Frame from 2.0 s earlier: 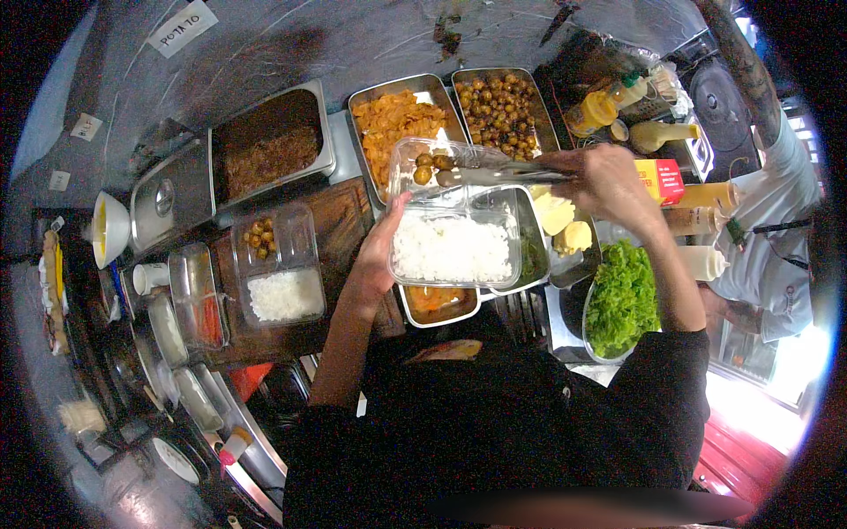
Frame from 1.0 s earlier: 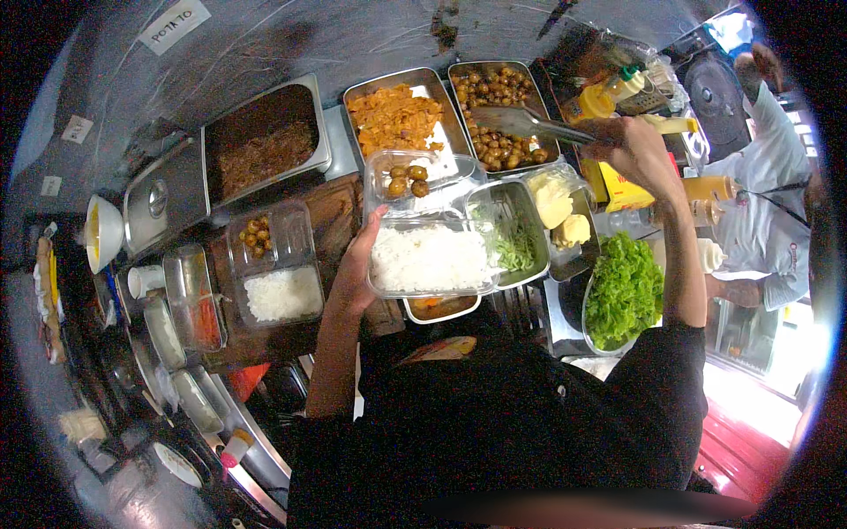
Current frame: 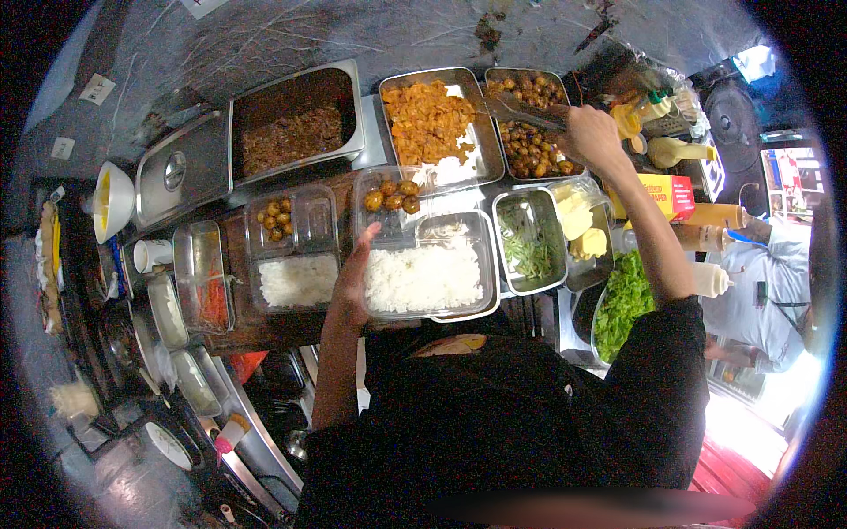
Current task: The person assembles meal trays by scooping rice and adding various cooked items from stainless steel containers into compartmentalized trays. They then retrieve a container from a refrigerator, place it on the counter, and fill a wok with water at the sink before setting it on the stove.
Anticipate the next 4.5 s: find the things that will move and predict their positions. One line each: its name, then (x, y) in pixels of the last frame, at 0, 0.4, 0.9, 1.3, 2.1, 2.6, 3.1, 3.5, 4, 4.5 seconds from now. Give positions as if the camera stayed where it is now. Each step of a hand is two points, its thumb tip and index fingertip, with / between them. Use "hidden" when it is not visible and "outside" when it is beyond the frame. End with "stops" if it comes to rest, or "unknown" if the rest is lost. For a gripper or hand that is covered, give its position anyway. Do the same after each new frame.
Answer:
clear compartment meal tray with rice: (421, 242) (413, 251) (408, 242) (421, 225) (432, 228) (422, 229) (421, 233) (426, 226) (432, 230) (428, 234)
metal tongs with black grips: (535, 114) (486, 88) (489, 89) (521, 83) (499, 178) (525, 110) (480, 106) (519, 96) (487, 184) (506, 162)
left hand: (370, 256)/(381, 226) (347, 251)/(370, 239) (338, 255)/(367, 230) (359, 223)/(378, 211) (376, 223)/(396, 207) (365, 230)/(378, 215) (360, 238)/(378, 222) (367, 226)/(384, 210) (378, 232)/(393, 214) (366, 235)/(385, 216)
right hand: (564, 138)/(570, 126) (518, 78)/(521, 67) (527, 78)/(530, 66) (560, 89)/(555, 75) (559, 198)/(549, 167) (565, 126)/(568, 112) (494, 89)/(498, 87) (574, 103)/(559, 75) (547, 190)/(530, 157) (575, 174)/(559, 139)

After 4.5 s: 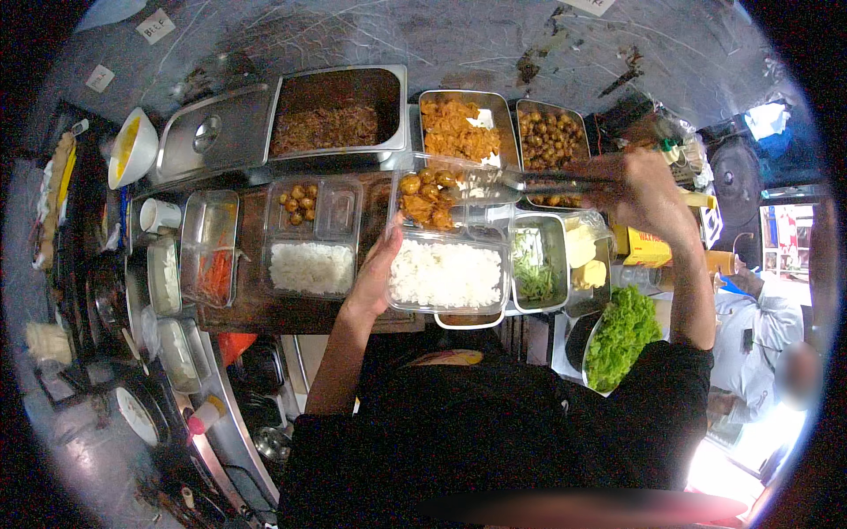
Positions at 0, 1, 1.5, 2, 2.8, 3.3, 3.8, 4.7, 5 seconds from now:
clear compartment meal tray with rice: (450, 239) (436, 240) (450, 240) (455, 240) (404, 258) (255, 327) (262, 355) (314, 244) (314, 244)
clear compartment meal tray with rice: (312, 238) (312, 238) (312, 238) (312, 238) (312, 238) (312, 238) (319, 241) (450, 269) (409, 264)
metal tongs with black grips: (536, 183) (547, 118) (508, 204) (512, 217) (540, 163) (409, 199) (352, 188) (547, 165) (535, 140)
left hand: (394, 229)/(410, 217) (382, 236)/(394, 225) (394, 234)/(411, 220) (395, 240)/(413, 222) (338, 262)/(351, 251) (208, 365)/(223, 348) (216, 388)/(229, 373) (364, 291)/(366, 264) (350, 274)/(379, 253)
right hand: (595, 201)/(585, 169) (583, 129)/(582, 125) (560, 224)/(550, 198) (571, 245)/(560, 212) (566, 202)/(580, 183) (431, 245)/(437, 223) (374, 236)/(378, 214) (530, 242)/(535, 216) (514, 196)/(530, 191)

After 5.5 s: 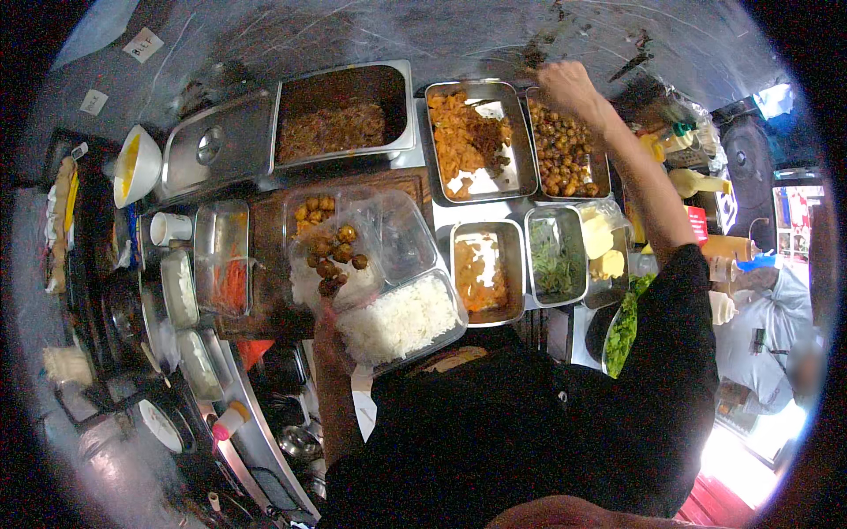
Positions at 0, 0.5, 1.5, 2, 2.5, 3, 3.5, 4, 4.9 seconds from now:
clear compartment meal tray with rice: (381, 278) (385, 281) (420, 263) (424, 263) (423, 260) (406, 266) (411, 266) (414, 263) (420, 270)
metal tongs with black grips: (527, 82) (482, 85) (497, 188) (504, 217) (552, 121) (546, 138) (514, 132) (548, 130) (487, 242)
left hand: (323, 306)/(342, 282) (340, 317)/(345, 283) (378, 262)/(401, 247) (387, 263)/(406, 243) (376, 264)/(389, 248) (362, 277)/(370, 263) (365, 280)/(375, 267) (373, 268)/(387, 252) (386, 273)/(401, 246)
right hand: (543, 89)/(539, 83) (498, 70)/(499, 64) (564, 184)/(540, 161) (561, 226)/(530, 197) (587, 130)/(584, 122) (565, 139)/(561, 146) (535, 140)/(537, 149) (579, 148)/(575, 143) (561, 254)/(549, 226)

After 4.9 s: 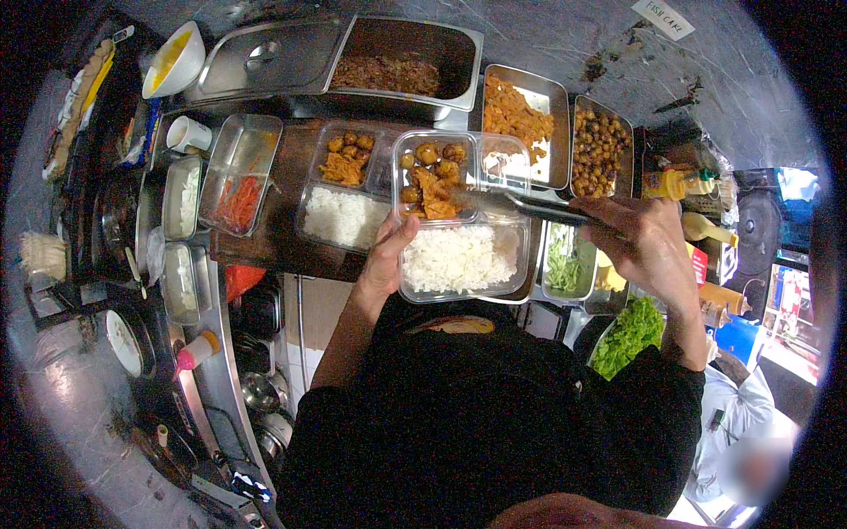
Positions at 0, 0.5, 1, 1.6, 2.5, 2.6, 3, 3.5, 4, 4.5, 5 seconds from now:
clear compartment meal tray with rice: (461, 217) (466, 220) (465, 224) (458, 229) (369, 207) (353, 207) (314, 187) (316, 127) (306, 127) (260, 156) (266, 145)
metal tongs with black grips: (529, 206) (524, 207) (522, 209) (544, 173) (469, 63) (452, 65) (454, 64) (489, 3) (430, 105) (427, 59) (442, 51)
left hand: (418, 217)/(434, 198) (410, 214)/(448, 219) (420, 219)/(435, 205) (399, 216)/(437, 219) (301, 217)/(314, 210) (289, 218)/(312, 211) (246, 214)/(288, 193) (266, 151)/(296, 129) (252, 155)/(293, 131) (206, 197)/(244, 164) (215, 182)/(249, 152)
right hand: (595, 234)/(589, 206) (584, 229)/(577, 203) (578, 228)/(568, 201) (592, 216)/(591, 182) (509, 71)/(516, 57) (487, 64)/(488, 54) (486, 60)/(488, 52) (566, 13)/outside (516, 100)/(486, 63) (456, 65)/(471, 52) (476, 54)/(486, 43)

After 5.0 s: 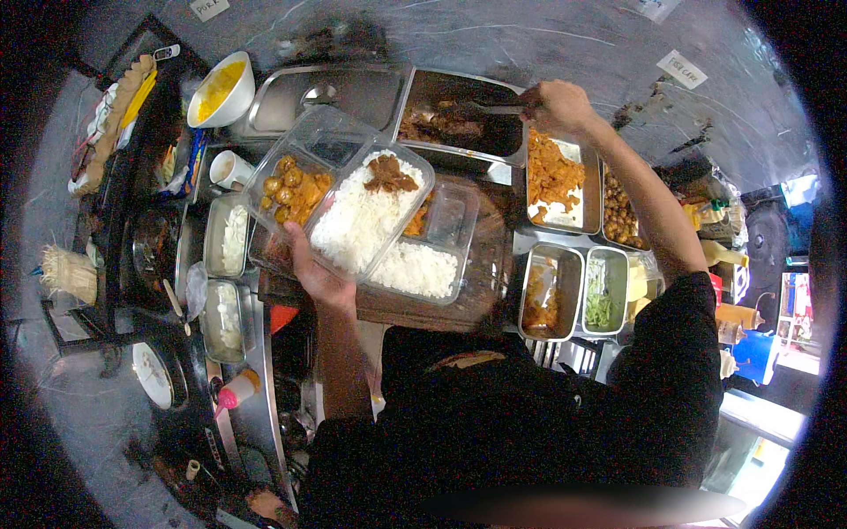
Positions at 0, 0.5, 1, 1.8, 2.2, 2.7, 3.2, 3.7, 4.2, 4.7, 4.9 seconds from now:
clear compartment meal tray with rice: (337, 193) (384, 150) (381, 161) (372, 168) (377, 172) (358, 172) (313, 193) (333, 173) (348, 167) (360, 166) (355, 166)
metal tongs with black grips: (492, 108) (573, 60) (528, 136) (517, 166) (507, 148) (536, 93) (475, 123) (532, 81) (488, 150) (480, 147) (485, 156)
left hand: (285, 227)/(316, 198) (337, 169)/(369, 152) (328, 183)/(362, 163) (317, 190)/(347, 165) (313, 197)/(344, 169) (299, 201)/(332, 174) (256, 234)/(293, 204) (280, 200)/(319, 176) (290, 191)/(327, 167) stops
right hand: (524, 113)/(531, 101) (639, 83)/(621, 63) (610, 153)/(595, 121) (591, 176)/(574, 150) (583, 159)/(569, 134) (592, 117)/(578, 93) (502, 126)/(511, 117) (582, 94)/(573, 85) (563, 174)/(551, 145) (553, 174)/(541, 143) (563, 177)/(554, 151)

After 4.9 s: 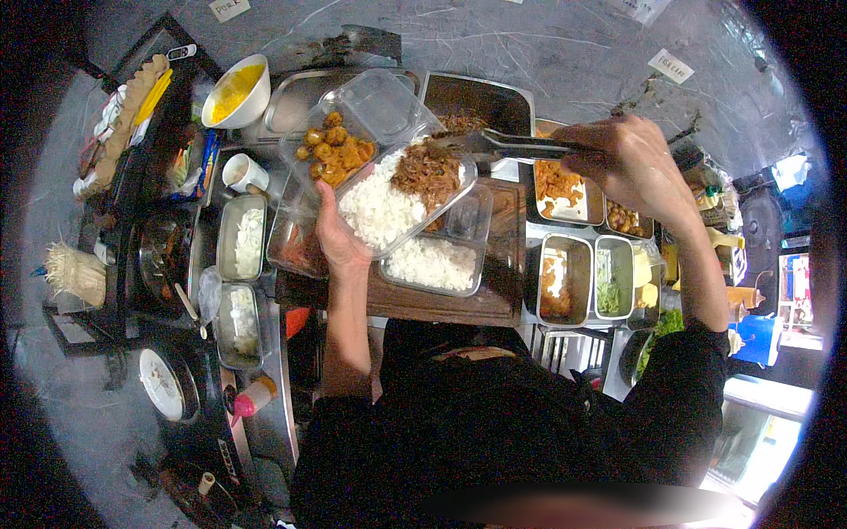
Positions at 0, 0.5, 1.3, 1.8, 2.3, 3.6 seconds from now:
clear compartment meal tray with rice: (380, 160) (389, 160) (439, 160) (615, 286) (578, 473) hidden
metal tongs with black grips: (510, 145) (502, 146) (583, 186) (648, 388) (568, 511) (559, 113)
left hand: (316, 183)/(352, 161) (324, 179)/(351, 158) (369, 152)/(401, 146) (596, 238)/(599, 262) (604, 458)/(591, 462) (389, 221)/(384, 234)
right hand: (579, 162)/(569, 139) (575, 164)/(566, 140) (613, 244)/(616, 215) (620, 412)/(633, 392) (546, 500)/(551, 500) (585, 146)/(595, 127)

